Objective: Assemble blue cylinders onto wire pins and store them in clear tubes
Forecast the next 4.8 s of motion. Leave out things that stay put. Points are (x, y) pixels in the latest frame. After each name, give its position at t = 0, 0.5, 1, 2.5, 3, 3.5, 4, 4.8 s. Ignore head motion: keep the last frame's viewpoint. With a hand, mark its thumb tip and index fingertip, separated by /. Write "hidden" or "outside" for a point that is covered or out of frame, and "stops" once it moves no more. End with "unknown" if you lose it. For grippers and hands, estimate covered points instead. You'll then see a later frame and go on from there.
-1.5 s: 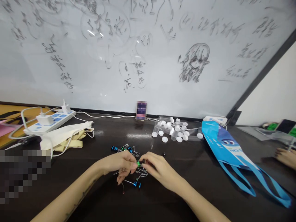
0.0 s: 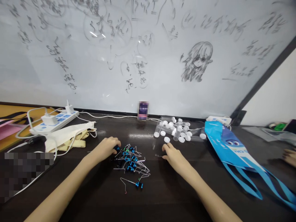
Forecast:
wire pin with blue cylinder: (117, 149) (131, 142) (144, 157) (144, 155) (144, 154) (144, 155) (143, 155) (122, 146)
left hand: (114, 151)/(120, 149) (135, 144)/(132, 143) (147, 160)/(145, 158) (145, 154)/(142, 154) (144, 152)/(142, 153) (145, 153)/(143, 154) (145, 153)/(143, 155) (127, 143)/(123, 144)
right hand: (165, 155)/(164, 153) (150, 151)/(145, 161) (149, 157)/(149, 164) (151, 151)/(149, 160) (145, 160)/(149, 148) (147, 155)/(148, 160) (146, 156)/(148, 151) (159, 152)/(159, 154)

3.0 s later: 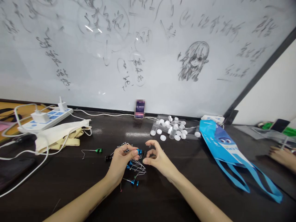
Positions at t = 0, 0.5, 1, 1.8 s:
wire pin with blue cylinder: (139, 152) (139, 153) (139, 153) (117, 144)
left hand: (140, 150)/(138, 151) (140, 151)/(138, 152) (140, 151)/(139, 153) (123, 141)/(118, 142)
right hand: (141, 158)/(145, 146) (143, 153)/(143, 158) (142, 154)/(143, 149) (155, 150)/(155, 152)

